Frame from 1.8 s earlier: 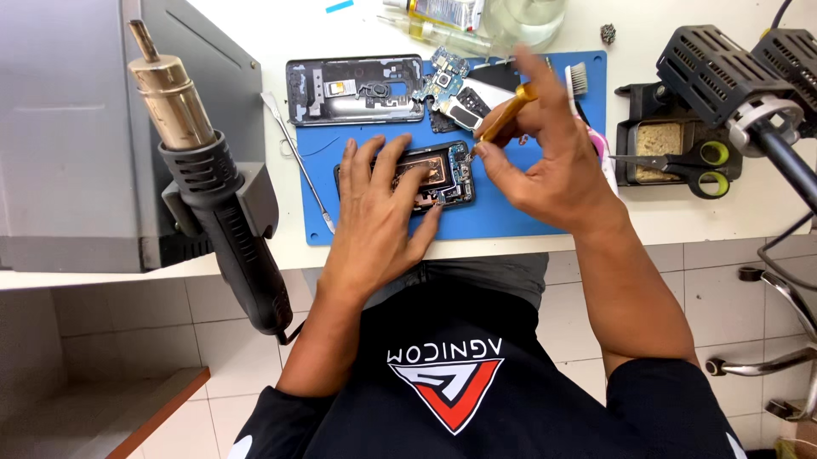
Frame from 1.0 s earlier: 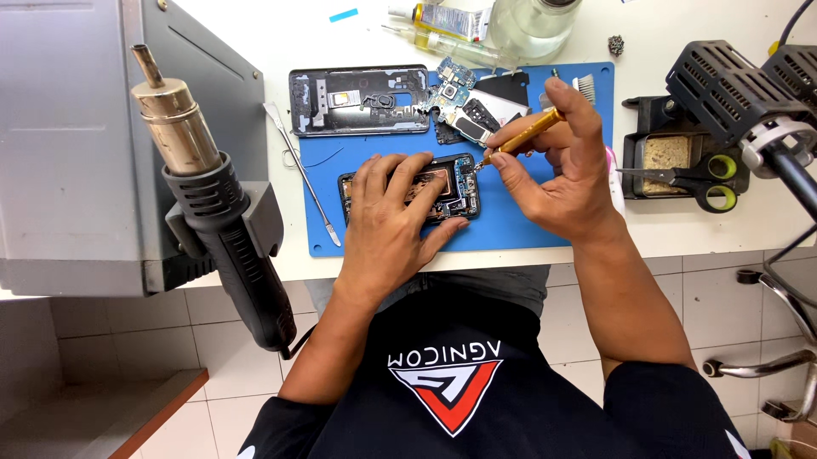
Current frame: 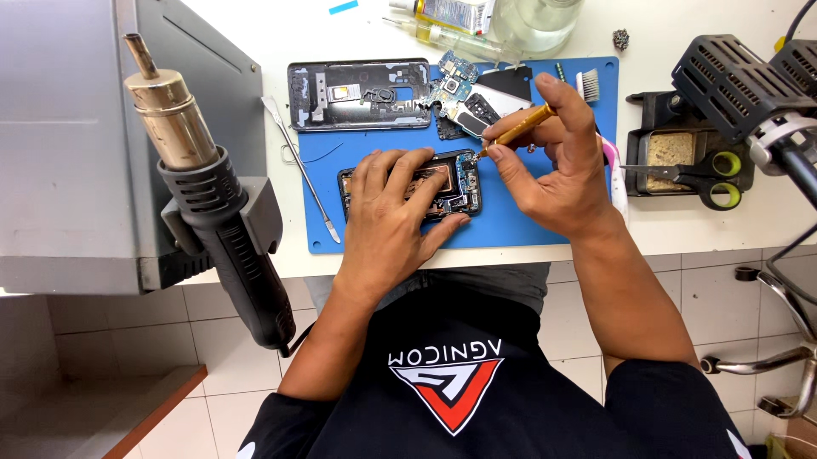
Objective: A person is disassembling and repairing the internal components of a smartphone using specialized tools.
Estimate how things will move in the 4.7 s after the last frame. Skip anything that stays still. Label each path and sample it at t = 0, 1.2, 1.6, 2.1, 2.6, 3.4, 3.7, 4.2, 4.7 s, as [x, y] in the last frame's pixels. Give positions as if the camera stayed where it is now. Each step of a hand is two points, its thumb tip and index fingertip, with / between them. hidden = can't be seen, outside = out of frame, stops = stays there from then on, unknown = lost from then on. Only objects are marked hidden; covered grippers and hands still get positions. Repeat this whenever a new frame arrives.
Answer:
gold precision screwdriver: [516, 130] [477, 136] [479, 142] [490, 133] stops
right hand: [494, 150]/[539, 82] [463, 148]/[459, 108] [468, 152]/[465, 123] [477, 140]/[478, 110] [486, 136]/[481, 100] [484, 137]/[481, 96] [474, 147]/[478, 103] [474, 150]/[481, 104] [485, 137]/[485, 89]

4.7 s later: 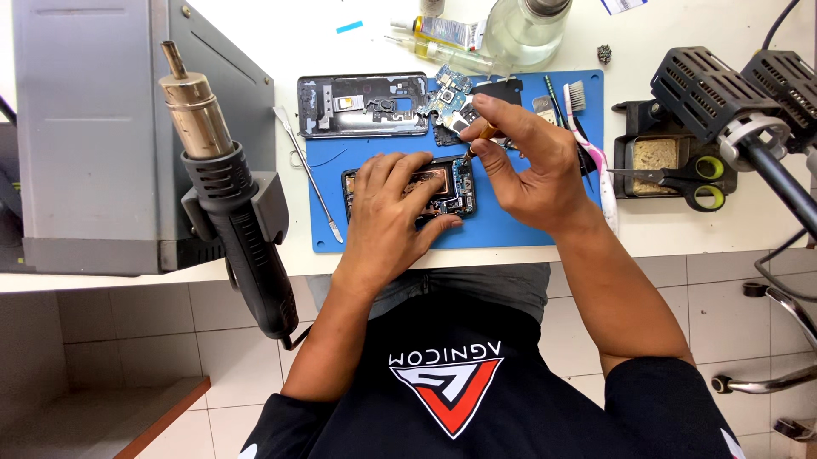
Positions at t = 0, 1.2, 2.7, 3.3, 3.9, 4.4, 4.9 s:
gold precision screwdriver: [483, 136] [473, 138] [486, 122] [507, 116] [523, 107] stops
left hand: [461, 217]/[441, 182] [458, 216]/[442, 176] [453, 188]/[445, 162] [454, 172]/[450, 155] [459, 164]/[451, 166] [471, 156]/[458, 161] [470, 165]/[454, 158]
right hand: [476, 141]/[474, 97] [468, 145]/[458, 118] [474, 137]/[484, 84] [496, 122]/[532, 57] [517, 100]/[563, 41] [509, 107]/[554, 46] [512, 106]/[559, 46]

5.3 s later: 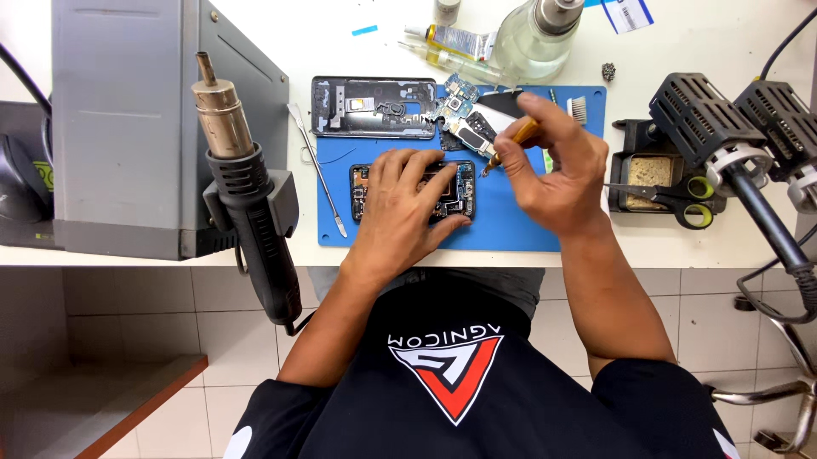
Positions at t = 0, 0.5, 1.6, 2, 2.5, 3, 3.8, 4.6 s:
gold precision screwdriver: [511, 143] [495, 149] [475, 166] [474, 169] [481, 163] [483, 161] [483, 158] [478, 165]
right hand: [499, 141]/[524, 97] [482, 154]/[489, 121] [467, 169]/[460, 153] [469, 170]/[458, 159] [474, 163]/[464, 140] [479, 158]/[467, 138] [482, 158]/[471, 133] [477, 164]/[461, 144]

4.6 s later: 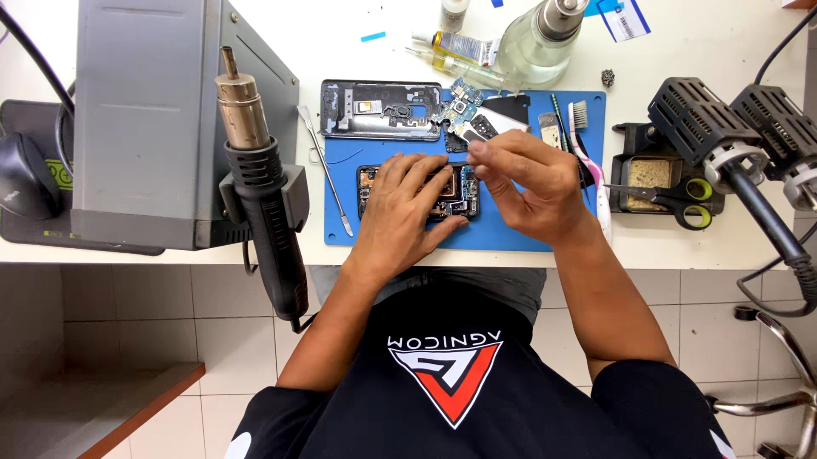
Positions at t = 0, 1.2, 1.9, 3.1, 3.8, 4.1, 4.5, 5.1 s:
gold precision screwdriver: [483, 164] [487, 150] [493, 148] [535, 132] [540, 132] [539, 136] [534, 138] [551, 135]
left hand: [463, 219]/[451, 170] [463, 218]/[452, 170] [462, 218]/[451, 170] [461, 170]/[461, 171] [459, 191]/[449, 167] [468, 220]/[458, 185] [462, 223]/[457, 179] [469, 189]/[439, 137]
right hand: [482, 165]/[466, 144] [480, 160]/[474, 125] [479, 164]/[485, 123] [533, 131]/[588, 83] [531, 129]/[586, 81] [534, 127]/[584, 81] [528, 130]/[574, 82] [545, 134]/[602, 83]

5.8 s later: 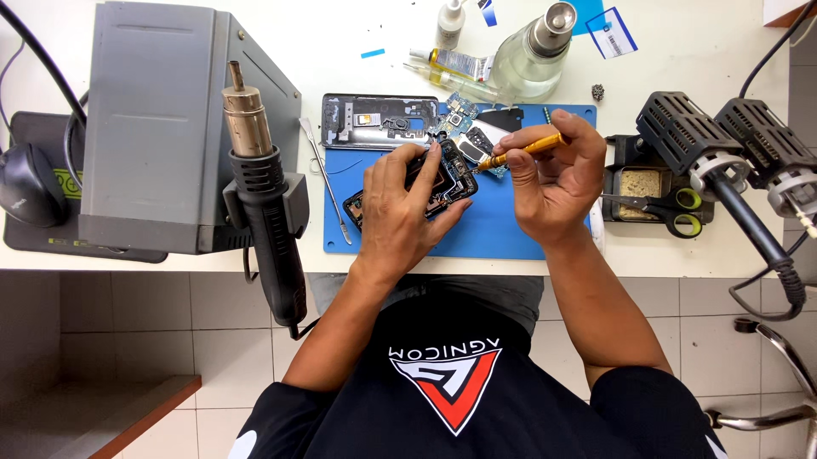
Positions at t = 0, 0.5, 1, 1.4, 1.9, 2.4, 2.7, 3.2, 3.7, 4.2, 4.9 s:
gold precision screwdriver: [522, 150] [492, 172] [484, 175] [477, 179] [481, 178] [484, 175] [488, 170] [485, 174] [488, 173] [491, 169] [486, 164]
left hand: [466, 197]/[438, 144] [465, 206]/[443, 157] [463, 220]/[451, 167] stops
right hand: [514, 153]/[556, 115] [479, 176]/[488, 151] [477, 180]/[466, 156] [468, 183]/[460, 168] [474, 181]/[467, 162] [479, 177]/[470, 158] [493, 166]/[481, 145] [488, 165]/[473, 145] [477, 180]/[474, 154] [480, 174]/[476, 146] [473, 176]/[475, 133]

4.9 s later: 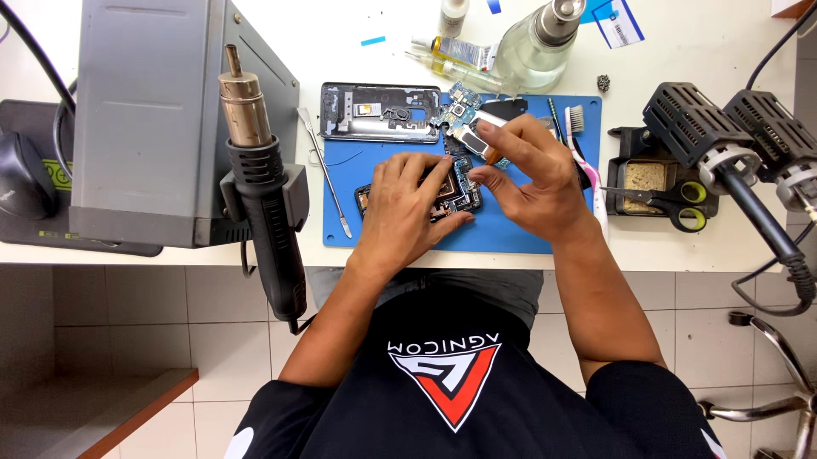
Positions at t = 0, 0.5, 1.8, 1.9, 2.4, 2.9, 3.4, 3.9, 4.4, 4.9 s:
gold precision screwdriver: [490, 156] [488, 155] [524, 144] [522, 145] [521, 143] [488, 145] [486, 144] [466, 153] stops
left hand: [463, 216]/[450, 161] [464, 216]/[449, 161] [463, 181]/[462, 180] [466, 179]/[466, 176] [461, 196]/[443, 165] [465, 207]/[443, 168] [466, 207]/[444, 168] [464, 207]/[444, 167] [467, 211]/[446, 167] [470, 217]/[445, 166]
right hand: [476, 168]/[480, 124] [475, 172]/[478, 130] [531, 138]/[561, 95] [527, 141]/[557, 97] [516, 145]/[545, 102] [477, 150]/[486, 116] [478, 145]/[489, 113] [459, 158]/[455, 144] [453, 164]/[452, 136] [463, 155]/[457, 135]

